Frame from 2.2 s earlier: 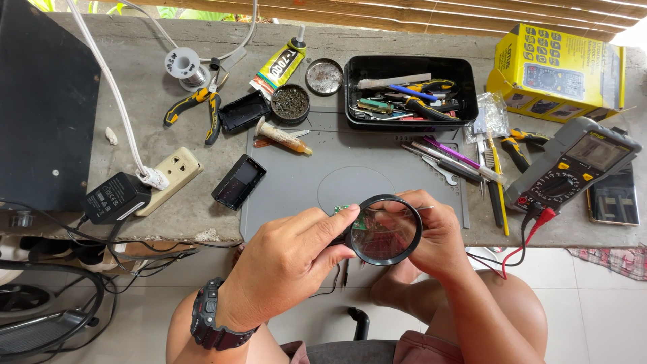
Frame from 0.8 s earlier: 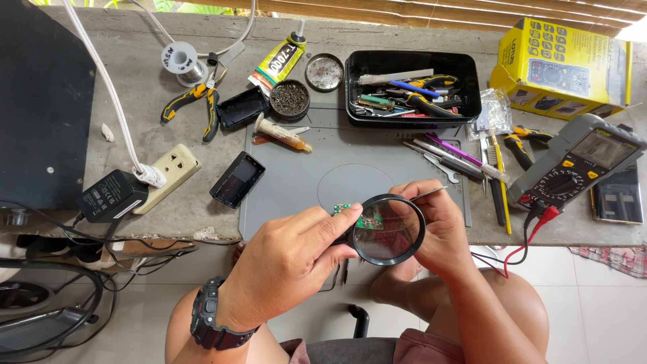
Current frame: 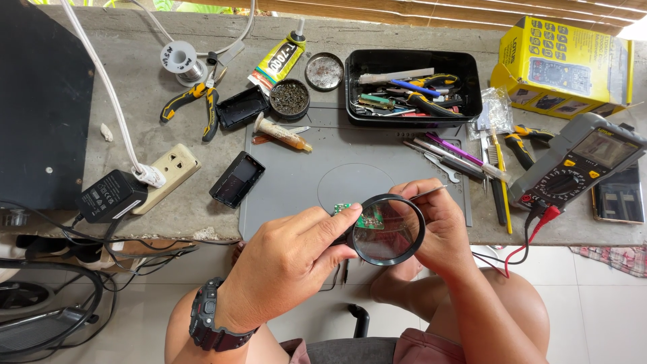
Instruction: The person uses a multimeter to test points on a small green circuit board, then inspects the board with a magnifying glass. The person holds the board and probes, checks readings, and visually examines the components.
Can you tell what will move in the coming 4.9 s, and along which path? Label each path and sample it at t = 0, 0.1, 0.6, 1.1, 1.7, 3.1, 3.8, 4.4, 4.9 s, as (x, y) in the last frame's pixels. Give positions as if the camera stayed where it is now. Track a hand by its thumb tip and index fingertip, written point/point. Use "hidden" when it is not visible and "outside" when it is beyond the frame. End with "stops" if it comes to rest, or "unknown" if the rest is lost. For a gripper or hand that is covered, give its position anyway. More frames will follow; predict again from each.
black magnifying glass: (386, 230) (386, 229) (386, 230) (385, 231) (393, 240) (409, 276) stops
thin metal tweezers: (418, 196) (417, 196) (414, 199) (412, 206) (406, 206) (402, 209) stops
left hand: (350, 247)/(356, 208) (350, 247)/(356, 208) (350, 248)/(356, 209) (349, 247)/(356, 210) (356, 256)/(362, 219) (364, 293)/(368, 254) (363, 293)/(366, 252) (363, 292)/(369, 257) (364, 292)/(370, 257)
right hand: (395, 205)/(405, 201) (395, 205)/(405, 201) (390, 208)/(400, 203) (386, 213)/(396, 208) (390, 214)/(392, 209) (382, 218)/(390, 211) stops

